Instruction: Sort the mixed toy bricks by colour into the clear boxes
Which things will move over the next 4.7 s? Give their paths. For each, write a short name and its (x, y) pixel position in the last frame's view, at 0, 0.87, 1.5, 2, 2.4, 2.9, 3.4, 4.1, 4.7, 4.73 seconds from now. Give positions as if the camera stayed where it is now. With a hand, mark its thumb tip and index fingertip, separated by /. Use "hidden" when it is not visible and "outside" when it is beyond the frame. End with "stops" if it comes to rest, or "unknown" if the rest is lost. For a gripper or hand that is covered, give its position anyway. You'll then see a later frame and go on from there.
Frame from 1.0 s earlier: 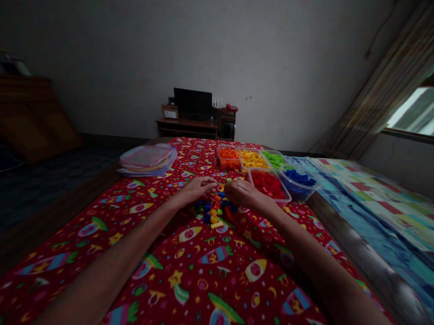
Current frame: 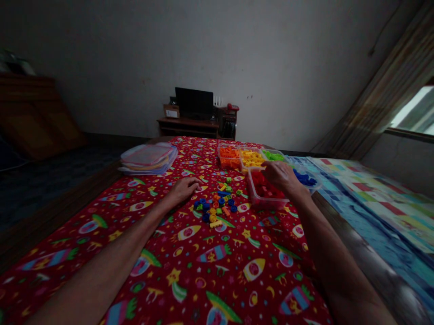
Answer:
long pale yellow brick: (216, 224) (216, 224) (216, 224) (213, 213) (212, 206) (212, 206) (220, 196) stops
red brick: (226, 212) (226, 212) (265, 166) hidden hidden hidden hidden hidden hidden hidden
left hand: (200, 185)/(202, 186) (218, 191)/(217, 190) (221, 186)/(219, 190) (237, 234)/(249, 227) (217, 189)/(223, 183) (218, 210)/(215, 186) (205, 170)/(209, 167) (202, 172)/(208, 175) stops
right hand: (266, 171)/(262, 173) (227, 191)/(224, 191) (265, 164)/(265, 170) (264, 159)/(265, 169) (252, 168)/(254, 176) (241, 182)/(240, 187) (242, 186)/(237, 187) (233, 181)/(225, 173) (229, 179)/(228, 182) (230, 177)/(229, 180)

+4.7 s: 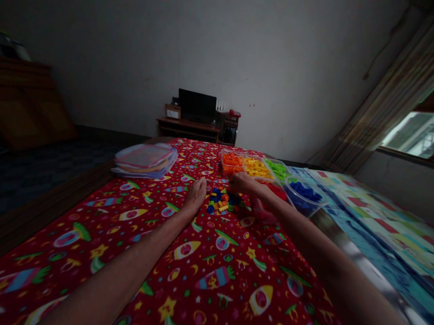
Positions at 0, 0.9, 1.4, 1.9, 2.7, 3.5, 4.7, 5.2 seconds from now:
bunch of green bricks: (230, 188) (280, 155) hidden hidden hidden hidden hidden hidden
green brick: hidden hidden hidden hidden hidden hidden (228, 197) (250, 170)
left hand: (205, 179)/(211, 183) (208, 180)/(211, 184) (208, 180)/(211, 184) (208, 181)/(210, 185) (208, 180)/(209, 185) (215, 195)/(218, 188) (213, 192)/(219, 185) (212, 194)/(219, 186)
right hand: (233, 187)/(232, 190) (279, 154)/(278, 155) (277, 161)/(274, 161) (268, 165)/(268, 163) (287, 165)/(278, 161) (222, 202)/(224, 188) (229, 199)/(225, 195) (254, 171)/(248, 167)

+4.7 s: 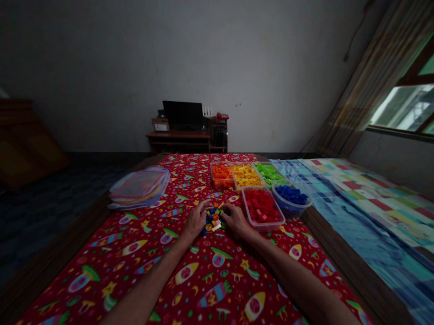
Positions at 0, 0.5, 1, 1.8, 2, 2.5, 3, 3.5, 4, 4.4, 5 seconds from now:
green brick: (221, 212) (235, 188) (280, 169) hidden hidden hidden hidden hidden hidden hidden hidden
small green brick: hidden hidden hidden hidden hidden (204, 224) (216, 220) (239, 197) (271, 167) hidden hidden
square green brick: hidden hidden hidden hidden hidden hidden hidden (230, 220) (230, 220) (230, 220) (237, 206)
left hand: (207, 211)/(212, 201) (206, 212)/(212, 202) (206, 211)/(213, 202) (205, 213)/(212, 202) (203, 209)/(210, 200) (203, 226)/(203, 226) (213, 221)/(214, 225) (205, 205)/(208, 204) (195, 205)/(195, 198) (199, 209)/(203, 204) (206, 219)/(215, 209)
right hand: (222, 214)/(218, 211) (239, 188)/(234, 184) (279, 168)/(278, 166) (222, 214)/(219, 214) (224, 212)/(222, 206) (224, 233)/(225, 234) (220, 226)/(215, 218) (239, 202)/(236, 196) (269, 167)/(269, 162) (236, 212)/(234, 217) (230, 224)/(225, 223)

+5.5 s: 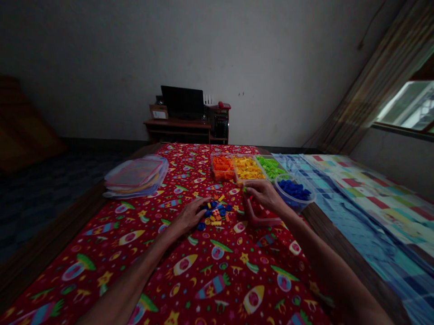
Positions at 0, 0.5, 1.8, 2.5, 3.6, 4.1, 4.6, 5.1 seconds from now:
square green brick: (244, 189) (278, 163) hidden hidden hidden hidden hidden hidden
bunch of blue bricks: (229, 209) (229, 209) (222, 210) (215, 207) (215, 209) (299, 178) hidden hidden
blue brick: hidden hidden hidden hidden hidden (212, 217) (211, 215) (207, 210)
left hand: (206, 210)/(212, 199) (206, 209)/(211, 199) (207, 216)/(210, 211) (214, 209)/(213, 208) (207, 193)/(208, 194) (203, 203)/(205, 203) (212, 217)/(212, 216) (207, 213)/(209, 209)
right hand: (247, 189)/(244, 194) (278, 163)/(277, 165) (224, 215)/(224, 214) (214, 217)/(208, 205) (213, 212)/(210, 207) (296, 176)/(296, 173) (259, 182)/(256, 185) (230, 216)/(222, 212)

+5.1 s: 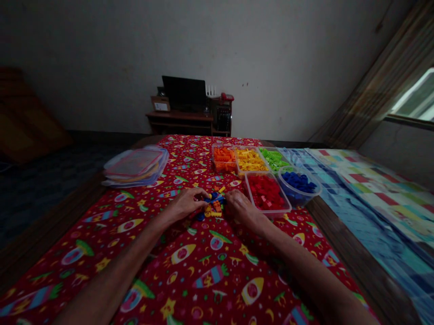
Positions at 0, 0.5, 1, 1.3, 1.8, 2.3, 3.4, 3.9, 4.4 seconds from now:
blue brick: (207, 200) (209, 200) (214, 196) (248, 171) hidden hidden hidden hidden hidden
blue brick: (201, 217) (201, 217) (201, 217) (201, 217) (201, 217) (201, 217) (201, 217) (202, 202) (215, 195)
left hand: (206, 204)/(208, 200) (209, 204)/(214, 189) (215, 203)/(217, 189) (212, 199)/(213, 190) (210, 205)/(215, 201) (209, 201)/(212, 200) (205, 205)/(205, 207) (203, 206)/(206, 204) (217, 198)/(216, 192)
right hand: (230, 207)/(222, 203) (226, 206)/(221, 205) (221, 207)/(211, 202) (248, 176)/(243, 175) (310, 166)/(307, 165) (301, 174)/(292, 169) (225, 209)/(221, 207) (225, 204)/(222, 203) (222, 200)/(218, 202)

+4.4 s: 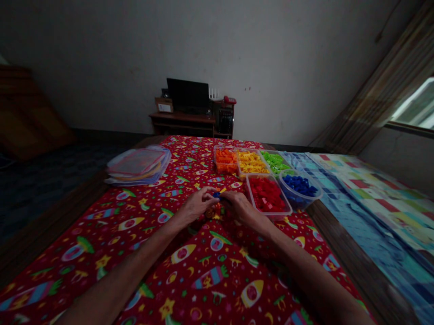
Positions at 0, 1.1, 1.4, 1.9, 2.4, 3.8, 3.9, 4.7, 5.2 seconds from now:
yellow brick: (223, 190) (223, 190) (223, 190) (222, 191) (255, 158) hidden hidden hidden hidden
small yellow brick: (209, 214) (209, 214) (209, 214) (208, 214) (207, 214) (210, 192) (214, 187) (240, 160) hidden
orange brick: hidden (229, 209) (229, 209) (229, 209) (229, 209) (229, 209) (229, 209) (229, 209) (221, 201)
left hand: (218, 198)/(217, 192) (209, 208)/(210, 208) (211, 206)/(213, 207) (220, 207)/(223, 202) (206, 216)/(206, 214) (212, 194)/(211, 198) (212, 193)/(210, 201) (213, 200)/(217, 199) (216, 206)/(216, 204)
right hand: (224, 200)/(219, 203) (261, 176)/(258, 182) (243, 192)/(240, 198) (222, 208)/(218, 205) (255, 157)/(254, 154) (213, 197)/(208, 193) (214, 199)/(208, 196) (239, 164)/(237, 158) (226, 198)/(221, 199)

